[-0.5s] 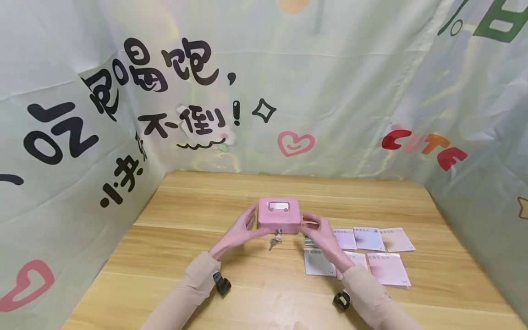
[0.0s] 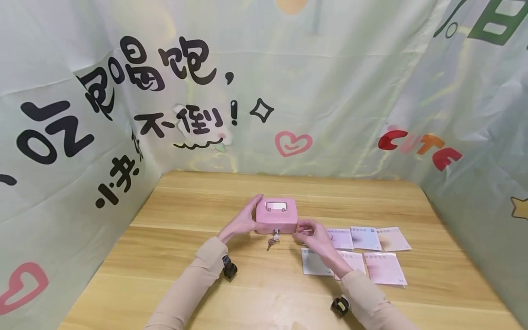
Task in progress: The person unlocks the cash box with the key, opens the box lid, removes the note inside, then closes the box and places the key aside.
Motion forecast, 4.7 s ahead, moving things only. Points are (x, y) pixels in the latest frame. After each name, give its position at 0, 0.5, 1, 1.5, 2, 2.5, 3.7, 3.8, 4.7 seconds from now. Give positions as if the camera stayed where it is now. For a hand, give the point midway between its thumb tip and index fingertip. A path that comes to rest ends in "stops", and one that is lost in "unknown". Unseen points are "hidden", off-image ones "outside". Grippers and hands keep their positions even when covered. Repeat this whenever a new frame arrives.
pink cash box: (276, 214) (272, 215) (267, 214) (267, 213) (267, 213) (268, 213) (268, 214) (267, 214) (265, 210)
right hand: (299, 233) (285, 242) (280, 239) (275, 238) (277, 237) (279, 240) (280, 241) (279, 240) (282, 245)

